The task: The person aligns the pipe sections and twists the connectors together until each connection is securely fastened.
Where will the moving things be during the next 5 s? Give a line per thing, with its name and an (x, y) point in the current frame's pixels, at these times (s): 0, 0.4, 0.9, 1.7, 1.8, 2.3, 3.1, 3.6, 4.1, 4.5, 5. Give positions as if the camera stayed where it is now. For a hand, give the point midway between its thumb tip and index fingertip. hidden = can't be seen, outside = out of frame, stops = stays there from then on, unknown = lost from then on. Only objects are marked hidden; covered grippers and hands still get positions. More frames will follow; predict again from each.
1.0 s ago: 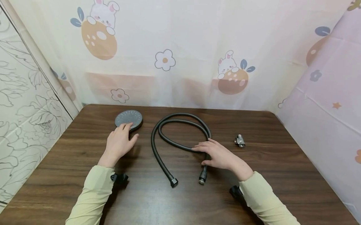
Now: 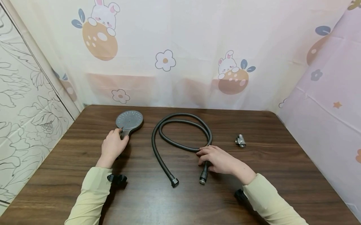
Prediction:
gray handheld shower head: (127, 128) (128, 128) (128, 128) (128, 129) (128, 129) (128, 128) (129, 128) (129, 128) (128, 127) (130, 124) (130, 120)
right hand: (209, 167) (210, 171) (208, 168) (203, 163) (202, 161) (199, 158) (196, 156) (194, 154) (191, 152) (189, 150) (187, 148)

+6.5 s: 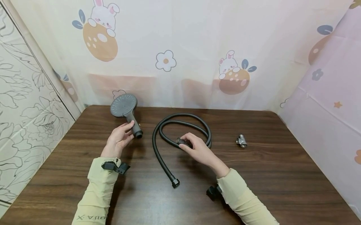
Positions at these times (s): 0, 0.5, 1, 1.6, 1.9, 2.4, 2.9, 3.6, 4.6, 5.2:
gray handheld shower head: (127, 113) (130, 112) (132, 111) (134, 109) (135, 108) (136, 106) (137, 106) (138, 106) (134, 105) (132, 104)
dark flexible shower hose: (176, 144) (176, 144) (175, 143) (175, 142) (174, 141) (174, 138) (173, 138) stops
left hand: (136, 122) (138, 121) (140, 120) (142, 117) (143, 117) (146, 116) (148, 116) (151, 115) stops
right hand: (184, 144) (183, 143) (182, 141) (180, 141) (178, 140) (176, 138) (174, 138) (172, 136) stops

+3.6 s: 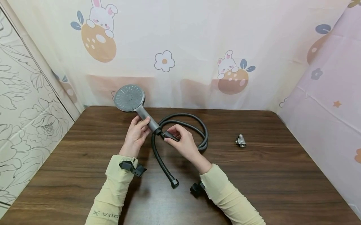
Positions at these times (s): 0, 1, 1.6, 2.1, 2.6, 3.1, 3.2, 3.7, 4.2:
gray handheld shower head: (137, 107) (133, 105) (131, 104) (130, 102) stops

